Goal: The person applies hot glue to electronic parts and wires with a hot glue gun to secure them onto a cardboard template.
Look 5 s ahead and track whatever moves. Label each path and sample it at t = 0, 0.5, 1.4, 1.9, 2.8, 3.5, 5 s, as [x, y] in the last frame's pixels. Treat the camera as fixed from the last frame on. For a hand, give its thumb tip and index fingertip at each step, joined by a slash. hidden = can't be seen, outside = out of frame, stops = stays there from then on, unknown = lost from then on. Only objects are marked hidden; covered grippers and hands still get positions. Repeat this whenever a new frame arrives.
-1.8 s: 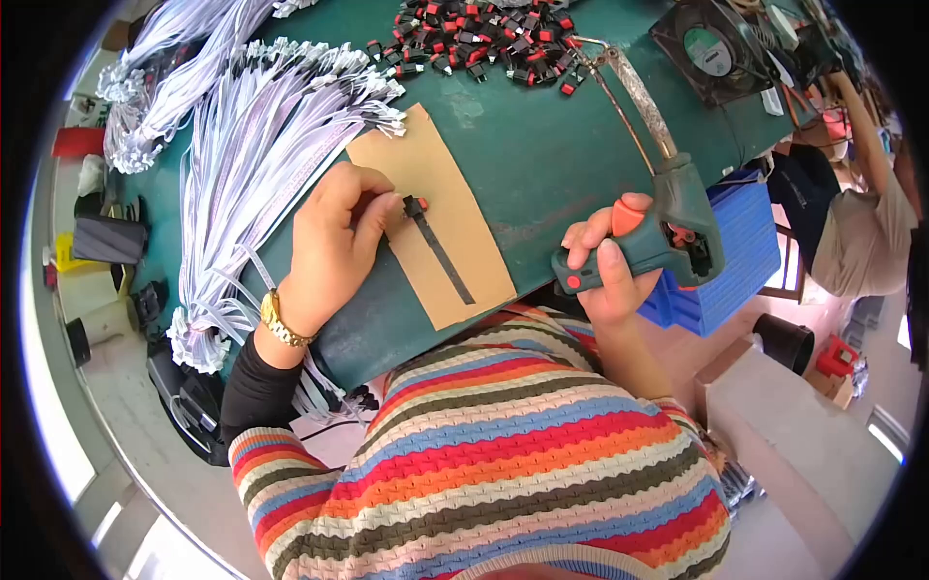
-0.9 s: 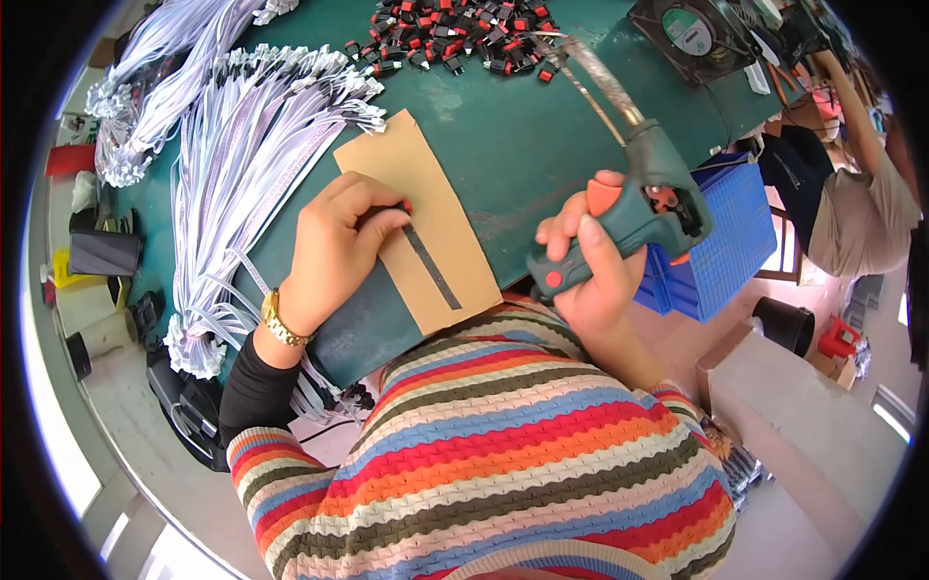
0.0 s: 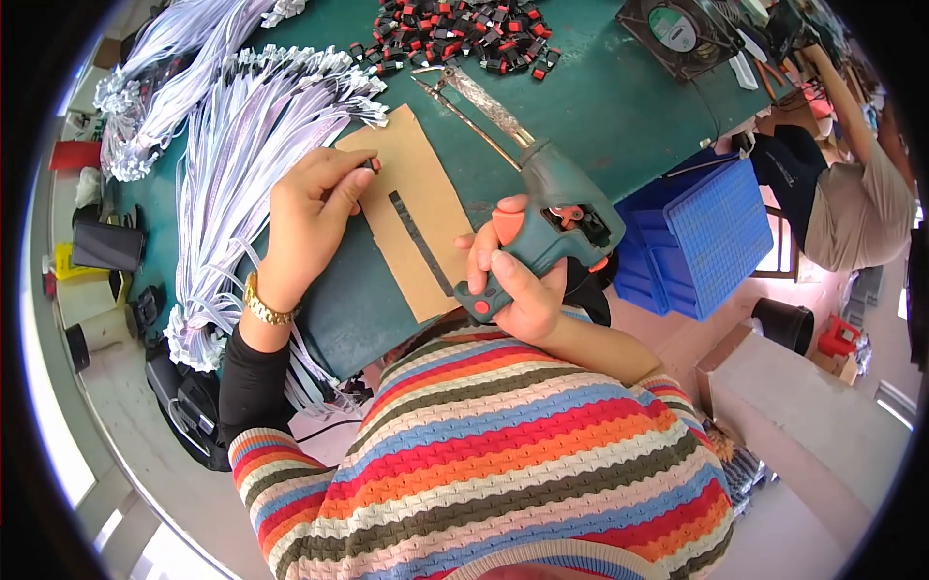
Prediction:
green and orange soldering gun: [555, 186] [549, 178] [561, 145] [572, 163] [415, 137] [456, 139] [556, 297]
black switch with red button: [370, 165] [408, 209] [402, 199] stops
white ribbon cable with connector: hidden hidden hidden [247, 173] [360, 253] [376, 235] [378, 206]
left hand: [369, 180]/[373, 160] [400, 223]/[402, 204] [349, 126]/[350, 116] [215, 196]/[238, 164] [352, 253]/[364, 202] [375, 251]/[370, 232] [375, 223]/[369, 215]
right hand: [499, 258]/[508, 203] [491, 251]/[500, 198] [506, 213]/[513, 160] [499, 229]/[512, 173] [374, 249]/[370, 177] [416, 245]/[413, 177] [524, 348]/[524, 320]

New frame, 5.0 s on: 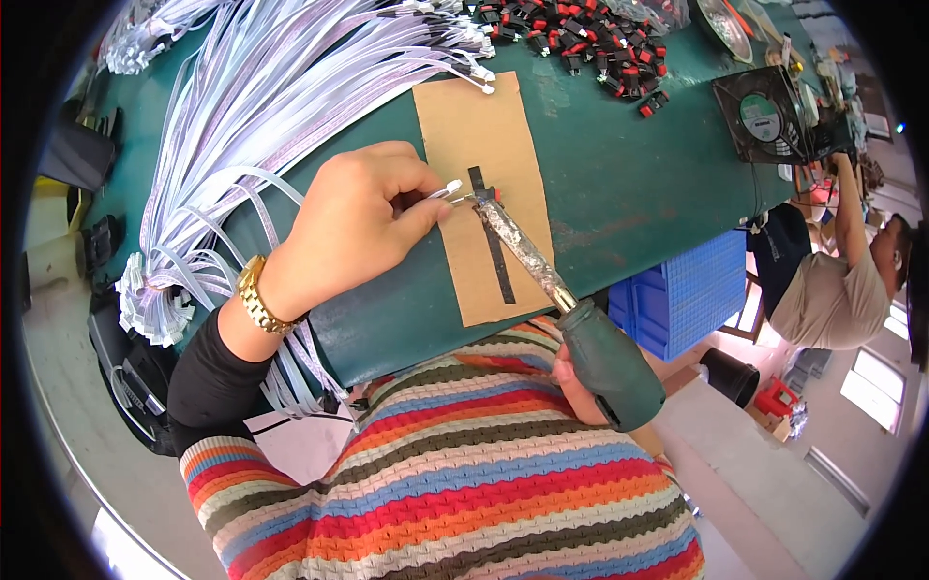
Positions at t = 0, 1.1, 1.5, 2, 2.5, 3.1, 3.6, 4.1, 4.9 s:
green and orange soldering gun: [592, 333] [592, 334] [605, 348] [645, 318] [670, 227] [654, 208] [652, 205] [654, 201] [649, 190]
black switch with red button: [485, 196] [485, 196] [485, 196] [485, 196] [485, 196] [496, 213] [490, 190] [485, 209] [487, 181]
white ribbon cable with connector: [446, 190] [449, 192] [450, 193] [446, 194] [462, 180] [484, 250] [461, 191] [455, 231] [468, 221]
right hand: [549, 378]/[554, 348] [558, 364]/[561, 348] [565, 362]/[567, 359] [566, 351]/[572, 323] [589, 279]/[604, 227] [587, 268]/[597, 215] [587, 270]/[596, 214] [593, 270]/[598, 211] [596, 265]/[594, 205]

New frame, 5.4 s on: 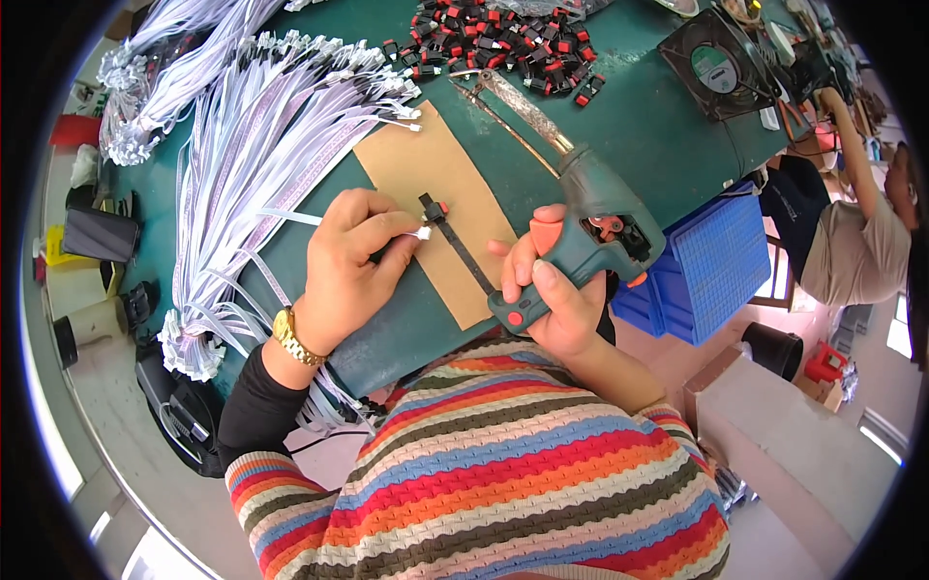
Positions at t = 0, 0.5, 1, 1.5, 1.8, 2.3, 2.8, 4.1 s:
green and orange soldering gun: [592, 186] [589, 194] [596, 201] [628, 242] [585, 243] [588, 244] [580, 352] [559, 337]
white ribbon cable with connector: [418, 233] [410, 228] [402, 226] [405, 238] [406, 257] [392, 250] [401, 243] [402, 238]
left hand: [412, 241]/[413, 226] [405, 239]/[398, 231] [400, 233]/[393, 230] [398, 242]/[390, 235] [398, 255]/[396, 250] [389, 250]/[386, 248] [395, 244]/[390, 241] [396, 243]/[392, 235]
right hand: [543, 270]/[539, 207] [535, 274]/[536, 211] [533, 280]/[537, 217] [551, 311]/[567, 253] [518, 315]/[525, 261] [527, 316]/[534, 262] [541, 360]/[540, 356] [528, 384]/[536, 326]

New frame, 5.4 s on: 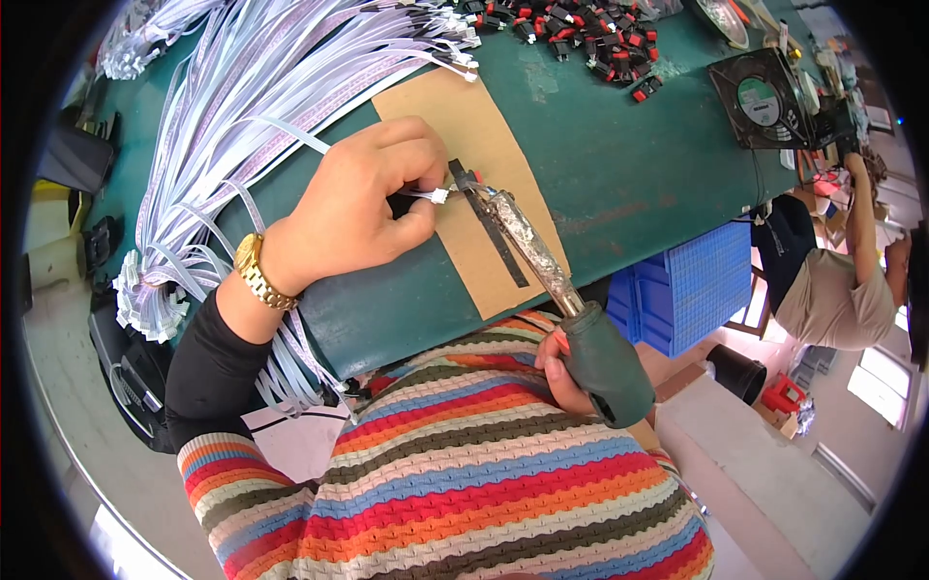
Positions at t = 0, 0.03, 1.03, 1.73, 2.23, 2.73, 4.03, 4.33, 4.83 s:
green and orange soldering gun: [594, 338] [595, 340] [640, 216] [587, 160] [614, 148] [598, 163] [575, 156] [590, 159] [595, 148]
black switch with red button: [467, 180] [467, 180] [465, 168] [475, 257] [500, 238] [494, 259] [479, 252] stops
white ribbon cable with connector: [431, 196] [430, 195] [423, 165] [408, 248] [443, 219] [444, 243] [444, 250] [442, 250] [451, 242]
left hand: [419, 200]/[419, 188] [419, 200]/[419, 189] [441, 181]/[440, 162] [451, 270]/[447, 242] [423, 247]/[417, 229] [448, 268]/[438, 247] [466, 263]/[453, 244] [463, 275]/[449, 253] [458, 264]/[446, 267]
right hand: [552, 352]/[551, 344] [552, 352]/[551, 343] [566, 292]/[578, 231] [479, 289]/[518, 182] [524, 249]/[548, 173] [516, 267]/[537, 186] [502, 272]/[520, 186] [505, 262]/[530, 184] [515, 254]/[530, 180]

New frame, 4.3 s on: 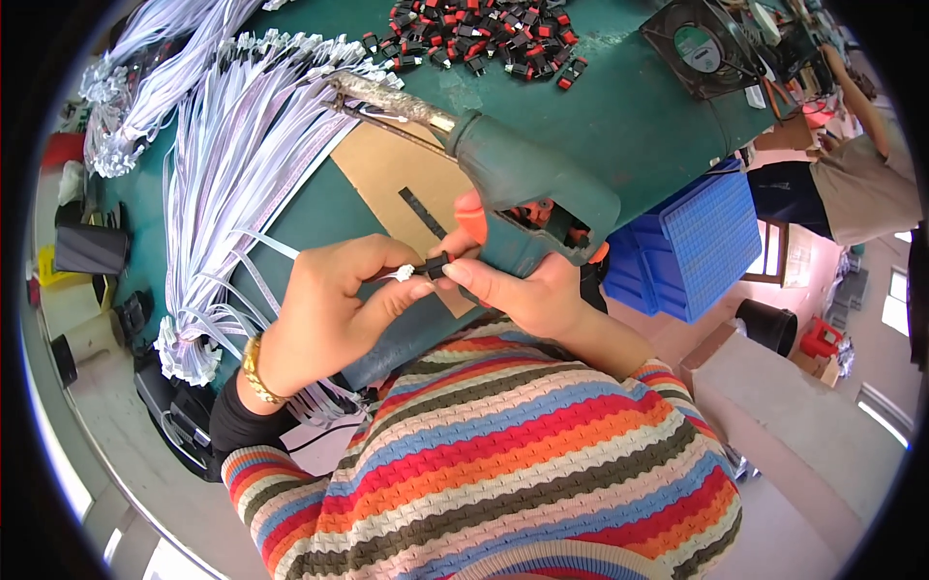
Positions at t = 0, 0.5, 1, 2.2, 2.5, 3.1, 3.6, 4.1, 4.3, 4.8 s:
green and orange soldering gun: [511, 164] [511, 153] [510, 168] [655, 175] [660, 187] [651, 170] [660, 177] stops
black switch with red button: [437, 265] [439, 259] [440, 262] [383, 355] stops
white ribbon cable with connector: [401, 273] [409, 263] [403, 262] [352, 356] stops
black switch with red button: hidden hidden hidden hidden [438, 51] [415, 199] [406, 203] [412, 193] [411, 199] [412, 201]
left hand: [421, 289]/[408, 274] [417, 281]/[411, 284] [414, 279]/[414, 288] [403, 92]/[418, 66] [433, 67]/[431, 50] [400, 204]/[409, 186] [396, 210]/[408, 189] [394, 207]/[396, 191] [400, 215]/[398, 205] [363, 177]/[359, 161]
right hand: [457, 271]/[462, 201] [460, 263]/[463, 197] [452, 274]/[459, 203] [597, 222]/[604, 179] [606, 234]/[611, 189] [606, 227]/[606, 177] [607, 234]/[613, 182] [596, 240]/[607, 182] stops

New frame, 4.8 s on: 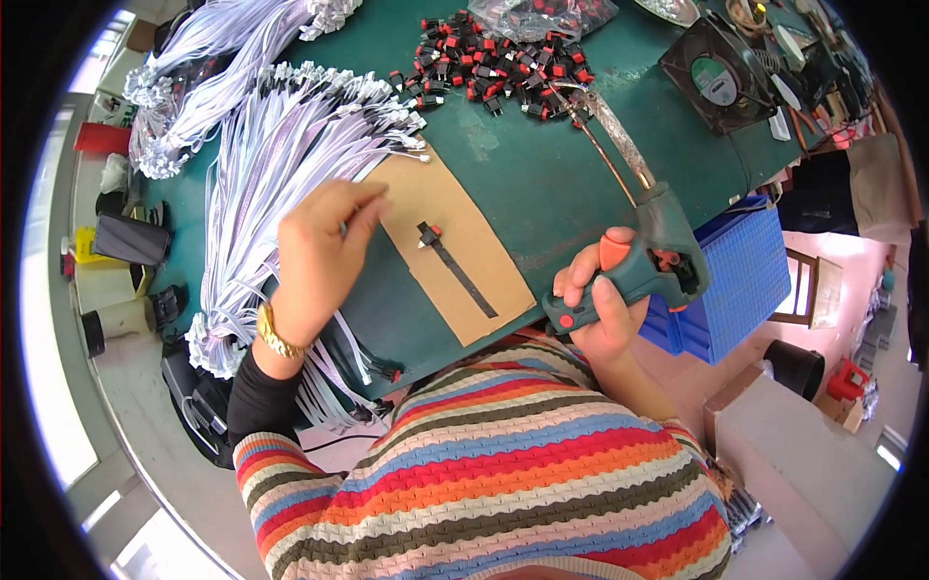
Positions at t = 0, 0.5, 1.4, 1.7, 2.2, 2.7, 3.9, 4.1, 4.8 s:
green and orange soldering gun: [663, 222] [651, 218] [470, 169] [478, 171] [584, 303] [587, 341] [564, 345] [569, 346] [572, 356]
white ribbon cable with connector: hidden [338, 194] [408, 258] [423, 270] [396, 237] [409, 247] [415, 243] stops
left hand: [384, 210]/[381, 195] [346, 173]/[339, 174] [398, 280]/[400, 268] [415, 284]/[406, 272] [397, 254]/[388, 249] [402, 260]/[396, 253] stops
right hand: [599, 284]/[614, 226] [587, 280]/[605, 225] [424, 270]/[432, 205] [448, 269]/[449, 207] [546, 350]/[537, 312] [554, 367]/[549, 358] [532, 382]/[537, 350] [535, 388]/[539, 348] [550, 362]/[544, 354]

